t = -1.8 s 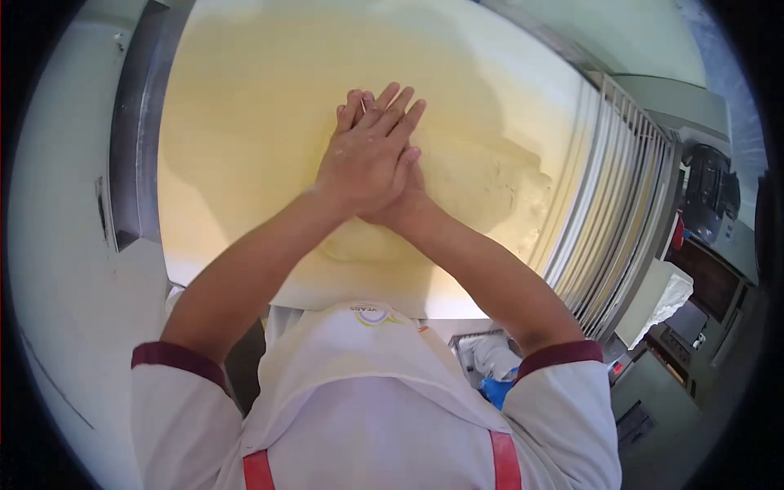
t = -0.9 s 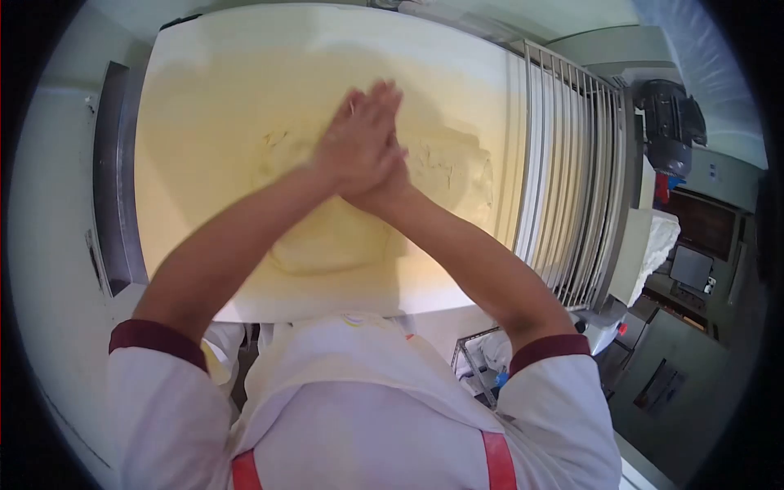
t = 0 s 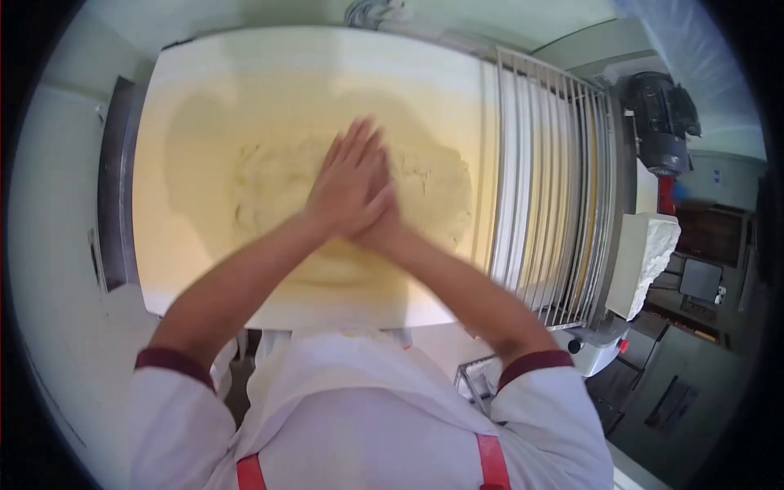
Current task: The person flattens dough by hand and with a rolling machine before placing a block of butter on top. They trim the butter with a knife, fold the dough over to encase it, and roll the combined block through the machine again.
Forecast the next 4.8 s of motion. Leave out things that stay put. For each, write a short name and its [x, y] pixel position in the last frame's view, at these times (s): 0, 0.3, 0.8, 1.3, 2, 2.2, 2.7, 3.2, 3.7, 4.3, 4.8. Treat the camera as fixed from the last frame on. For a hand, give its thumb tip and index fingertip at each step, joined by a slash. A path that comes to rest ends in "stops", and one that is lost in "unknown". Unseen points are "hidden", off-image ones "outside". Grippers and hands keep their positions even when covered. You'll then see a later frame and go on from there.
pale dough slab: [350, 206] [360, 197] [375, 209] [386, 205] [446, 226] [451, 223] [437, 208] [438, 216] [449, 226] [412, 218] [381, 223]
left hand: [390, 182]/[378, 126] [432, 160]/[429, 115] [433, 227]/[427, 177] [476, 169]/[479, 129] [473, 161]/[476, 134] [478, 180]/[485, 162] [474, 168]/[492, 167] [485, 170]/[488, 160] [486, 226]/[491, 222] [468, 272]/[481, 237] [418, 269]/[414, 229]

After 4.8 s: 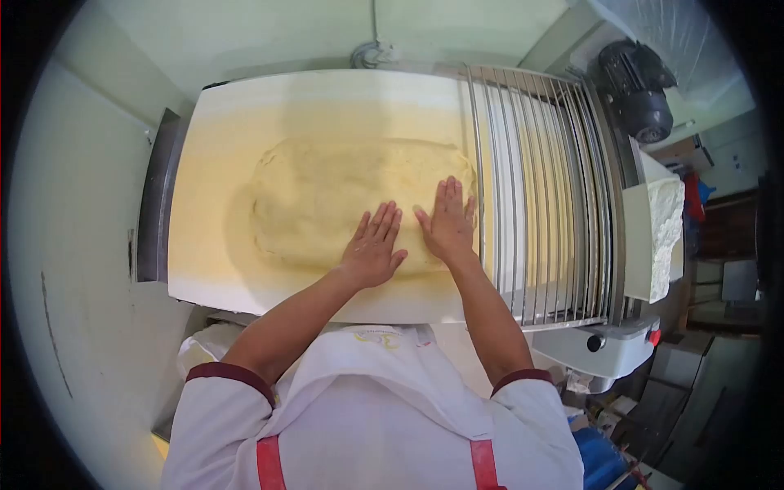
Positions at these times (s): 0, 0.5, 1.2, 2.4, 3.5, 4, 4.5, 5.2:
pale dough slab: [361, 205] [360, 207] [372, 205] [688, 292] stops
gray dough sheeter adjustment handle: hidden hidden [606, 408] [603, 401] [638, 391] [635, 380] [623, 381] [595, 385]
left hand: [401, 251]/[394, 212] [356, 244]/[341, 202] [329, 239]/[314, 205] [585, 395]/[579, 388] [604, 384]/[596, 377] [605, 384]/[597, 379] [602, 384]/[593, 379] [595, 374]/[587, 375]
right hand: [420, 213]/[445, 185] [361, 181]/[381, 149] [639, 331]/[645, 310] [656, 305]/[646, 305] [650, 366]/[657, 366] [635, 374]/[636, 368] [610, 379]/[601, 368] [598, 372]/[589, 355]

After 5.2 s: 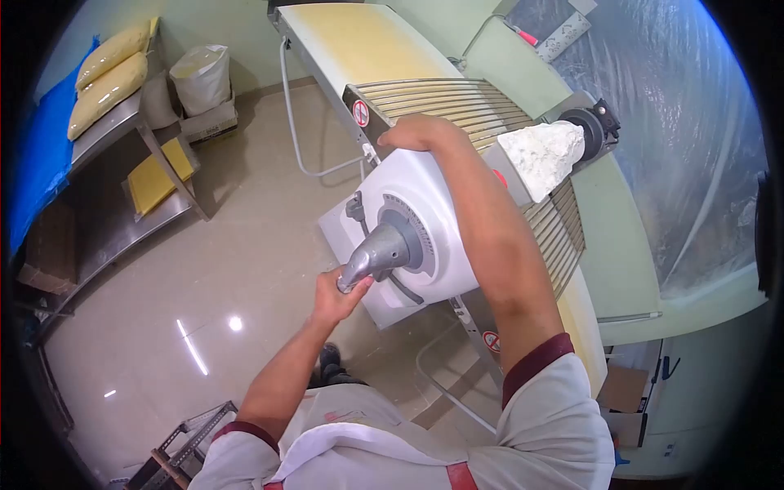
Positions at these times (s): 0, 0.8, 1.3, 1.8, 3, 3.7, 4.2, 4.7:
pale dough slab: [578, 321] [578, 321] [578, 321] [578, 321] [374, 74] [333, 9] [338, 3] [340, 9]
left hand: [370, 281]/[358, 283] [292, 312]/[278, 293] [229, 218]/[228, 217] [259, 80]/[258, 82] [328, 13]/[330, 4] [329, 2]/[324, 5] outside outside
right hand: [391, 145]/[398, 143] [382, 125]/[399, 134] [516, 87]/[527, 70] [584, 177]/[599, 179] [474, 158]/[503, 165] outside outside [356, 5]/[358, 5]

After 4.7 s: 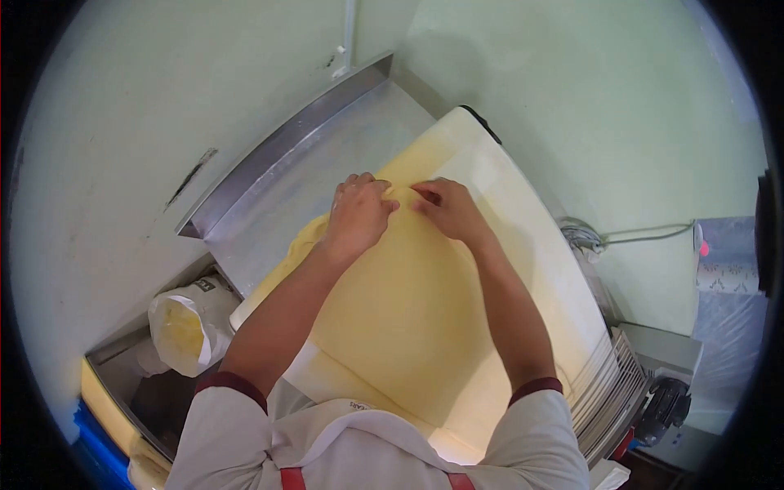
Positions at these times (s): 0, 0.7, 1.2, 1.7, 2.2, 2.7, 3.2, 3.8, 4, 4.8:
pale dough slab: [398, 306] [387, 324] [383, 317] [409, 320] [421, 322] [489, 390] [511, 414] [481, 384] [466, 377] [438, 346]
left hand: [387, 201]/[383, 187] [321, 248]/[315, 224] [296, 269]/[292, 251] [302, 280]/[298, 246] [308, 275]/[311, 241] [554, 366]/[565, 355] [560, 391]/[557, 384] [529, 356]/[527, 348] [528, 342]/[525, 334] [471, 292]/[471, 282]
right hand: [417, 207]/[417, 185] [357, 208]/[356, 194] [381, 199]/[380, 176] [408, 220]/[425, 204] [434, 214]/[458, 190] [492, 449]/[499, 465] [503, 452]/[510, 450] [450, 421]/[466, 424] [440, 422]/[454, 426] [377, 371]/[400, 375]

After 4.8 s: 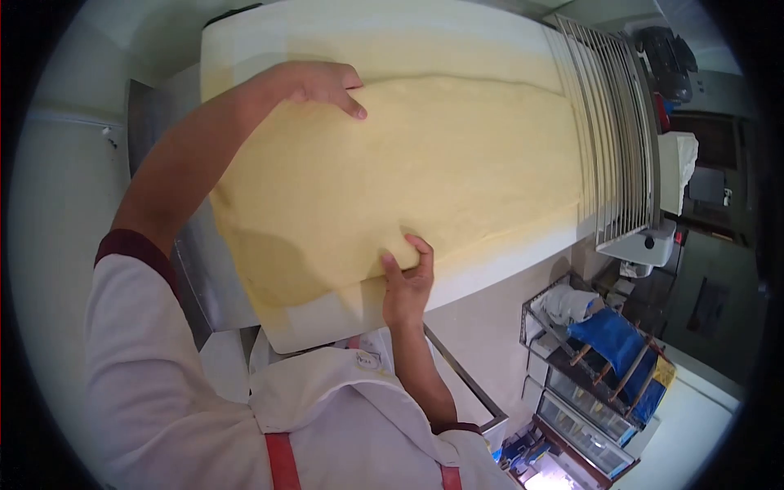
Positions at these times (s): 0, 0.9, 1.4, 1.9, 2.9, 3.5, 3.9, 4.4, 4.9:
pale dough slab: [398, 181] [390, 177] [394, 179] [404, 177] [387, 193] [392, 184] [394, 179] [375, 158] [375, 155]
left hand: [364, 114]/[360, 107] [308, 115]/[305, 111] [289, 115]/[294, 100] [243, 136]/[245, 118] [568, 107]/[564, 95] [576, 113]/[578, 108] [577, 119]/[576, 112] [585, 176]/[593, 171] [589, 194]/[589, 190]
right hand: [384, 256]/[406, 236] [335, 289]/[359, 266] [309, 303]/[323, 272] [398, 286]/[395, 280] [576, 117]/[585, 118] [583, 132]/[598, 130] [580, 164]/[592, 160] [581, 189]/[588, 186] [580, 203]/[581, 199]

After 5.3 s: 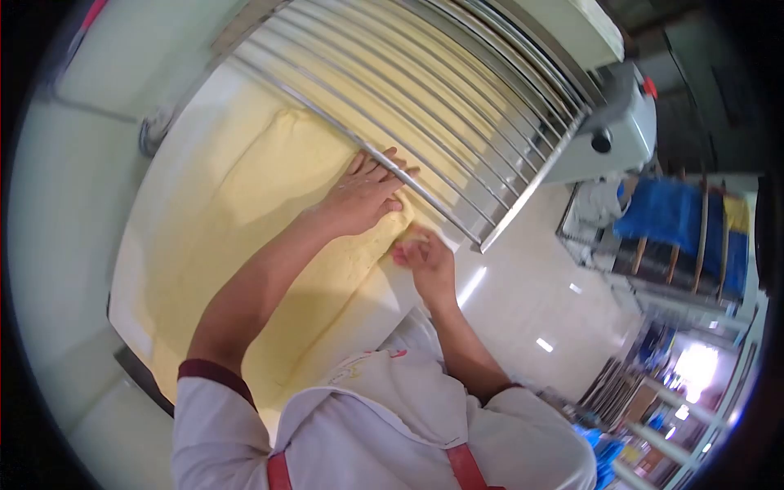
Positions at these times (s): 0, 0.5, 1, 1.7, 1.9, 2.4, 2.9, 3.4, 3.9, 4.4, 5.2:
left hand: [398, 204]/[412, 176] [268, 378]/[274, 371] [278, 399]/[281, 385] [265, 423]/[263, 413] [265, 439]/[261, 431] [260, 431]/[258, 428] outside outside outside outside outside
right hand: [402, 244]/[407, 229] [384, 286]/[383, 274] [355, 337]/[353, 326] [159, 305]/[150, 296] [155, 344]/[144, 338] [180, 410]/[170, 412] outside outside outside outside outside

